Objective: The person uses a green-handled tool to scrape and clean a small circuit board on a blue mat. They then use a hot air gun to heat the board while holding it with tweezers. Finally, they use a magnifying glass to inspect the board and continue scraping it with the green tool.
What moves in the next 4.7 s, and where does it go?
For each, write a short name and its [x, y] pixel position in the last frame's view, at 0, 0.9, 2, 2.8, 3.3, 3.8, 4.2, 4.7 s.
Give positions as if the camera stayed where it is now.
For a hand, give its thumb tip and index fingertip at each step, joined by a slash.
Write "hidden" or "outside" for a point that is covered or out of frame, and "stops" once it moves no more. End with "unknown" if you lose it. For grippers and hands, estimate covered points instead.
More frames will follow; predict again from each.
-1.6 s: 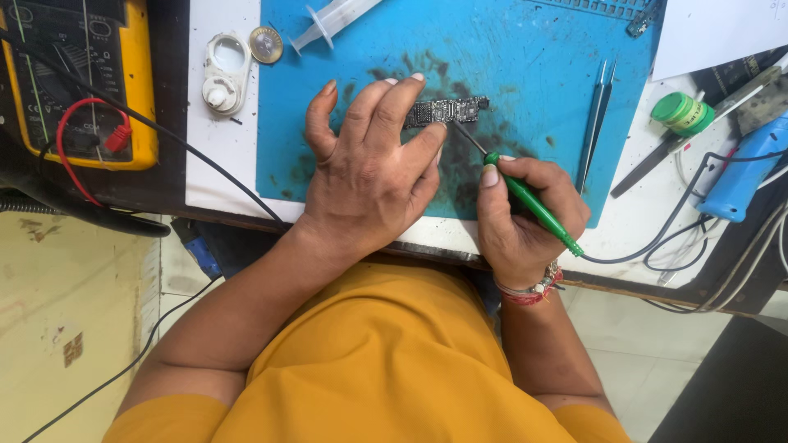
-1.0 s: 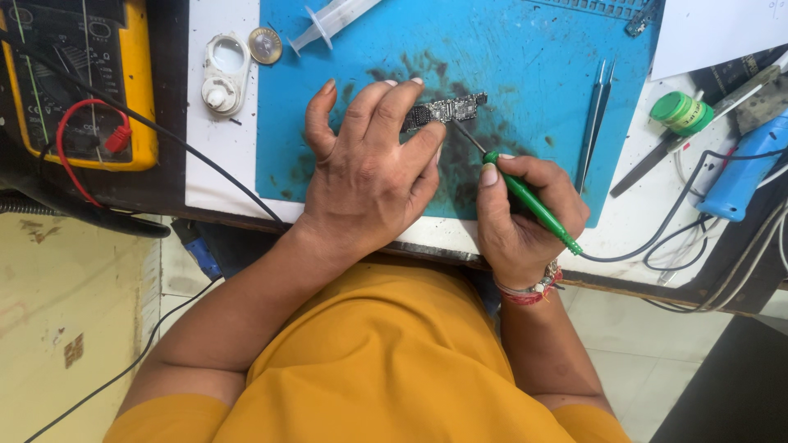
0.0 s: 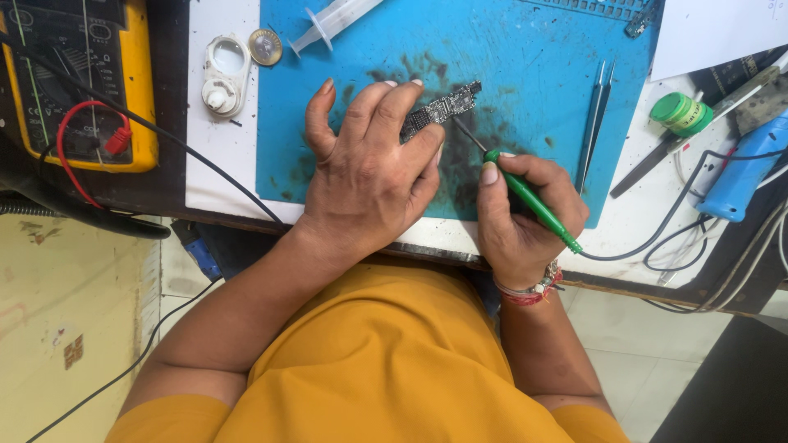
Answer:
left hand: [430, 154]/[428, 137] [425, 147]/[418, 112] [423, 149]/[417, 122] [422, 150]/[417, 121] [428, 146]/[417, 116] [425, 146]/[413, 107] stops

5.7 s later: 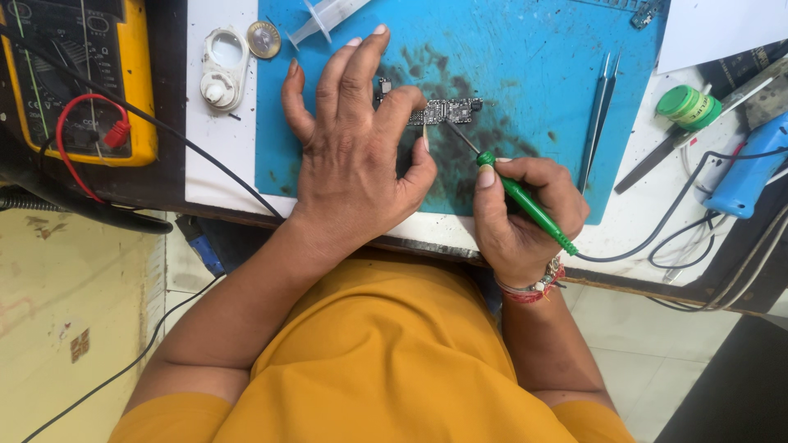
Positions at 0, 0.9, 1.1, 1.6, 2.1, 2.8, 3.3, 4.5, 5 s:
green-handled soldering iron: [516, 192] [518, 192] [527, 190] [521, 194] [516, 192] [548, 191] [587, 198] [543, 215] [548, 204]
small circuit board: [433, 112] [433, 111] [433, 111] [433, 108] [433, 109] [435, 110] [440, 128] [432, 131] [432, 131]
left hand: [425, 143]/[414, 106] [424, 143]/[413, 106] [424, 145]/[413, 115] [428, 152]/[419, 139] [428, 149]/[421, 134] [427, 149]/[425, 118] [425, 158]/[433, 126] [424, 181]/[418, 157] [423, 181]/[411, 158]
right hand: [491, 165]/[505, 167] [495, 166]/[509, 165] [505, 165]/[522, 162] [497, 169]/[511, 168] [491, 166]/[506, 168] [529, 173]/[548, 169] [580, 184]/[587, 175] [526, 192]/[536, 191] [537, 186]/[542, 183]

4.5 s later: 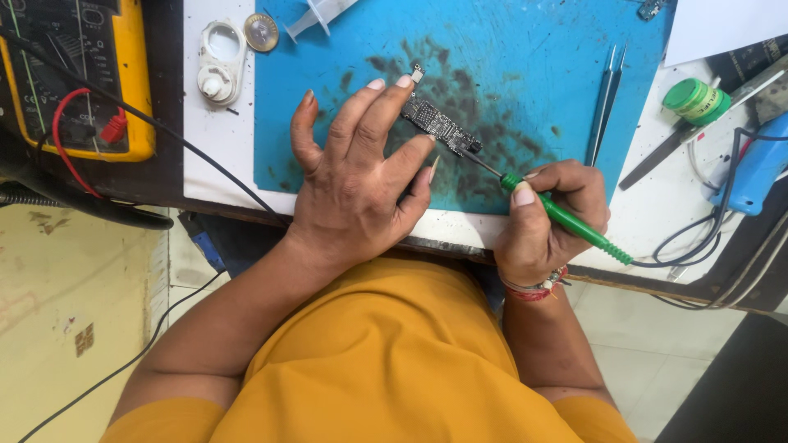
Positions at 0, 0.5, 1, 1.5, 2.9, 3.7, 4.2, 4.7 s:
green-handled soldering iron: [547, 207] [552, 196] [526, 194] stops
left hand: [425, 173]/[419, 149] [424, 174]/[412, 149] [419, 169]/[403, 140] [422, 171]/[412, 142] stops
right hand: [529, 184]/[539, 183] [541, 177]/[545, 174] [503, 173]/[515, 168] [509, 171]/[519, 171] [508, 172]/[516, 177] stops

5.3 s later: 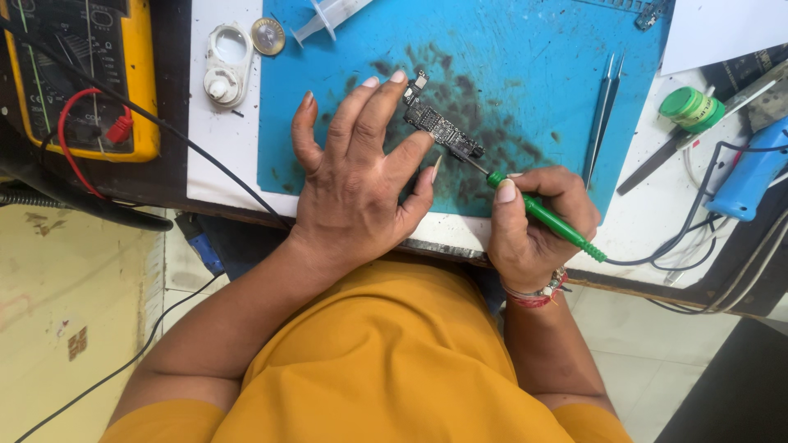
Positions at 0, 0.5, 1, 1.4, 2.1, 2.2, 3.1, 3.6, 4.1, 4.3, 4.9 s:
green-handled soldering iron: [531, 206] [522, 211] [523, 211] [524, 211] [578, 211] [587, 208] hidden hidden hidden hidden hidden
metal tweezers: [602, 118] [602, 118] [602, 118] [602, 118] [602, 118] [602, 118] [602, 118] [602, 118] [602, 118] [602, 118] [614, 130]
left hand: [428, 173]/[418, 149] [428, 173]/[418, 148] [428, 173]/[417, 148] [428, 171]/[418, 147] [427, 173]/[416, 145] [425, 174]/[415, 146] [425, 178]/[413, 153] [427, 178]/[416, 156] [428, 177]/[418, 155] [418, 206]/[413, 195] [348, 256]/[331, 247]
right hand: [510, 178]/[518, 182] [504, 181]/[513, 188] [503, 183]/[513, 187] [504, 182]/[515, 187] [561, 178]/[570, 175] [574, 178]/[574, 180] outside outside [750, 104]/[774, 100] [632, 141]/[662, 133] [624, 164]/[626, 175]

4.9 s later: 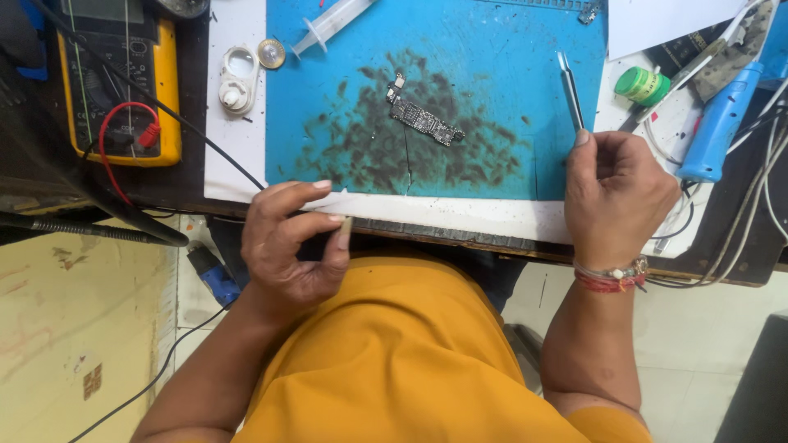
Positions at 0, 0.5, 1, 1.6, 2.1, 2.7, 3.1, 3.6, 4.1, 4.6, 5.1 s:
metal tweezers: [575, 111] [656, 191] [646, 205] [653, 190] [727, 371] [456, 210] [483, 163] [477, 139] stops
flat metal file: [635, 118] [635, 118] [635, 118] [632, 143] [535, 139] [397, 134] [396, 129] [389, 119] [388, 112] stops
left hand: [346, 227]/[330, 216] [424, 252]/[421, 245] [422, 253]/[420, 247] [420, 249]/[416, 245] [415, 248]/[410, 249] [400, 231]/[395, 221] [410, 193]/[407, 162] [415, 188]/[412, 149] [415, 184]/[411, 149] [416, 186]/[410, 147] [393, 217]/[391, 187]
right hand: [587, 137]/[592, 148] [662, 204]/[682, 204] [633, 145]/[636, 142] [639, 181]/[654, 171] [697, 281]/[710, 304] [438, 200]/[443, 203] [451, 161]/[466, 152] [439, 138]/[459, 124] [437, 142]/[456, 125] [441, 137]/[463, 120] [445, 139]/[465, 119]

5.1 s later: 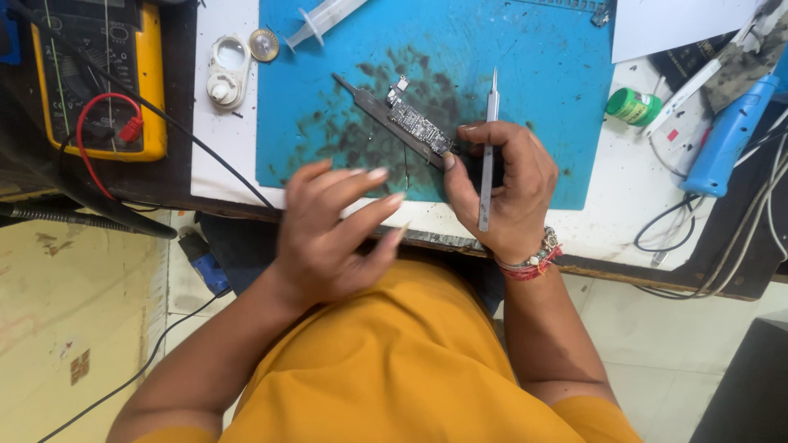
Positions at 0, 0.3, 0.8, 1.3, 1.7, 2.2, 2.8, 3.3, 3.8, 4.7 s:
metal tweezers: [489, 153] [509, 154] [552, 210] [390, 239] [335, 284] [574, 117] [569, 123] [568, 131] [558, 136] [557, 143]
flat metal file: [393, 124] [416, 138] stops
black and yellow hot air gun: hidden hidden hidden [376, 229] [320, 230] [230, 204] [243, 217] [246, 222] [238, 236] [224, 184]
left hand: [395, 231]/[395, 201] [23, 171]/[6, 156] outside/[9, 142] [340, 368]/[315, 350] [256, 352]/[218, 247] [207, 165]/[219, 174] [303, 159]/[270, 178] [304, 176]/[281, 197] [282, 197]/[265, 222] [232, 141]/[241, 162]
right hand: [452, 152]/[475, 134] [470, 148]/[494, 132] [502, 194]/[537, 199] [367, 244]/[365, 242] [340, 296]/[309, 296] [547, 111]/[552, 88] [532, 115]/[537, 100] [531, 124]/[545, 103] [523, 125]/[534, 109] [521, 131]/[532, 115]

